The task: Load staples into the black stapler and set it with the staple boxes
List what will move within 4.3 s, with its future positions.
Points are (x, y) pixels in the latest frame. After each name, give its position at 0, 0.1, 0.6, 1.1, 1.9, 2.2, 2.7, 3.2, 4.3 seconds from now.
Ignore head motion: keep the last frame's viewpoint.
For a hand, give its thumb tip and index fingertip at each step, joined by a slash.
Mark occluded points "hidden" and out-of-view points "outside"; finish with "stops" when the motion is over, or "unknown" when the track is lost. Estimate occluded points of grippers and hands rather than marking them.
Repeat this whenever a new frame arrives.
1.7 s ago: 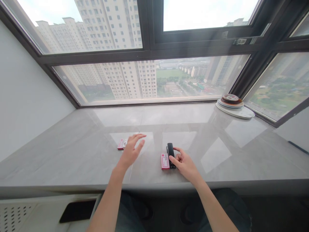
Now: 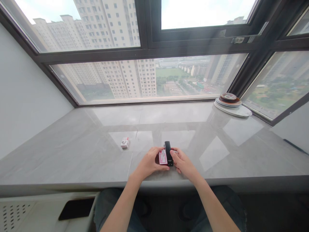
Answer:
black stapler: (168, 153) (169, 154) (168, 154) (167, 154) (226, 144) stops
small white patterned box: (125, 143) (125, 143) (145, 144) (159, 145) (214, 136) stops
pink staple box: (163, 157) (163, 158) (163, 158) (161, 158) (224, 150) (225, 149) (222, 148) stops
left hand: (171, 171)/(167, 149) (164, 163)/(160, 144) (145, 142)/(145, 141) (159, 145)/(161, 145) (218, 137)/(212, 137) (222, 138)/(208, 134) (163, 158)/(163, 146) (162, 158)/(160, 146) (161, 158)/(160, 147)
right hand: (172, 152)/(170, 151) (175, 152)/(173, 150) (167, 169)/(171, 151) (166, 169)/(164, 156) (224, 157)/(223, 153) (232, 157)/(231, 146) (178, 159)/(175, 148) unknown

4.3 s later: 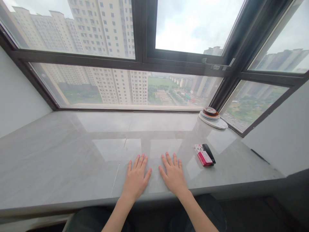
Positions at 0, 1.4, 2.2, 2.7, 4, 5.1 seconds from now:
black stapler: (209, 153) (209, 153) (209, 153) (208, 154) (165, 162) (158, 161)
pink staple box: hidden hidden hidden hidden (141, 166) (153, 175)
pink staple box: (205, 158) (205, 158) (205, 158) (205, 158) (118, 151) (117, 153)
left hand: (149, 169)/(149, 157) (153, 175)/(151, 158) unknown
right hand: (161, 167)/(163, 155) (161, 168)/(162, 156) (163, 167)/(163, 157) (207, 150)/(207, 158) (166, 159)/(166, 156) (161, 163)/(157, 155)

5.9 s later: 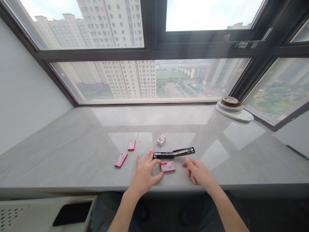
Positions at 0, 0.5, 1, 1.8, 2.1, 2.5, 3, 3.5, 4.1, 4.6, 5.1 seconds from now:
black stapler: (173, 154) (173, 153) (173, 153) (173, 153) (173, 153) (174, 153) (162, 153) (165, 152) (172, 155) (175, 150) (144, 155)
small white patterned box: (161, 140) (161, 140) (161, 140) (161, 140) (161, 140) (161, 140) (161, 140) (161, 140) (161, 140) (161, 140) (138, 147)
pink staple box: (168, 167) (168, 167) (159, 169) (158, 169) (165, 167) (168, 167) (168, 168) (137, 163) (138, 153) hidden hidden
pink staple box: (131, 145) (131, 145) (131, 145) (131, 145) (131, 145) (131, 145) (131, 145) (131, 145) (131, 143) (155, 138) (133, 146)
left hand: (162, 173)/(162, 165) (159, 175)/(159, 166) (160, 175)/(159, 164) (155, 175)/(157, 165) (154, 164)/(154, 169) (162, 164)/(163, 158) (163, 163)/(164, 161) (140, 162)/(138, 161) (142, 151)/(136, 140) (162, 147)/(162, 139) (138, 156)/(140, 147)
right hand: (185, 158)/(183, 165) (177, 159)/(177, 160) (162, 158)/(162, 156) (165, 168)/(164, 171) (175, 163)/(180, 171) (188, 155)/(189, 151) (161, 154)/(163, 149) (165, 153)/(167, 149) (170, 151)/(169, 149) (176, 147)/(175, 145) (144, 151)/(142, 151)

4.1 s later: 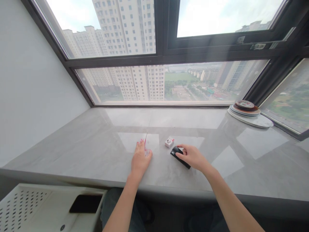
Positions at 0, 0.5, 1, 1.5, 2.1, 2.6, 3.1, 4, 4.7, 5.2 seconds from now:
black stapler: (181, 157) (184, 153) (153, 154) (138, 152) stops
small white patterned box: (169, 142) (170, 141) (148, 146) (134, 144) stops
pink staple box: (147, 153) hidden hidden hidden (132, 156) stops
pink staple box: (141, 143) (164, 140) (143, 145) (129, 144) stops
left hand: (150, 151)/(145, 140) (171, 149)/(171, 141) (147, 155)/(149, 147) (132, 152)/(135, 145) (146, 158)/(150, 150) (171, 164)/(170, 151) (171, 164)/(170, 151) unknown
right hand: (178, 153)/(178, 151) (184, 149)/(183, 148) (153, 151)/(151, 151) (138, 150)/(136, 149) (183, 157)/(181, 147) unknown

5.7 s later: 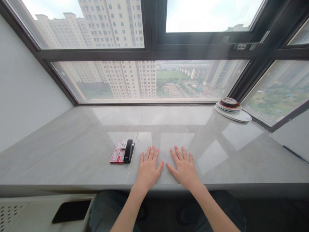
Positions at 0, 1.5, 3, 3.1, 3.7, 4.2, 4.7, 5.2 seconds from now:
black stapler: (129, 151) (162, 143) (171, 145) (171, 145) (171, 145) (171, 145) (172, 148) (172, 150)
pink staple box: (121, 157) (121, 157) (171, 161) (172, 161) (167, 162) (170, 162) stops
left hand: (161, 162)/(160, 149) (162, 163)/(161, 150) (163, 167)/(164, 155) (162, 167)/(163, 155) (162, 167)/(163, 155) (164, 161)/(165, 160) (160, 158)/(158, 153) (160, 160)/(158, 155)

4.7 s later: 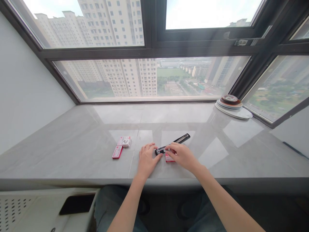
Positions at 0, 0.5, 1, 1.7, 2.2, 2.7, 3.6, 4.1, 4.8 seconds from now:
black stapler: (172, 144) (172, 146) (173, 146) (171, 147) (164, 148) (179, 149) (170, 150) stops
pink staple box: (170, 158) (170, 158) (170, 158) (170, 158) (170, 158) (158, 155) (164, 156) hidden hidden
pink staple box: (117, 152) (117, 152) (117, 152) (117, 152) (117, 152) (117, 152) (127, 156) (164, 155) (164, 154)
left hand: (161, 153)/(159, 148) (160, 156)/(159, 151) (160, 155)/(158, 151) (160, 155)/(159, 150) (155, 154)/(158, 147) (157, 162)/(163, 146) (130, 160)/(127, 149) (166, 162)/(166, 150) (119, 143)/(121, 136)
right hand: (167, 152)/(165, 152) (163, 150)/(162, 150) (164, 151)/(166, 151) (178, 141)/(177, 139) (168, 149)/(167, 147) (180, 147)/(178, 145) unknown

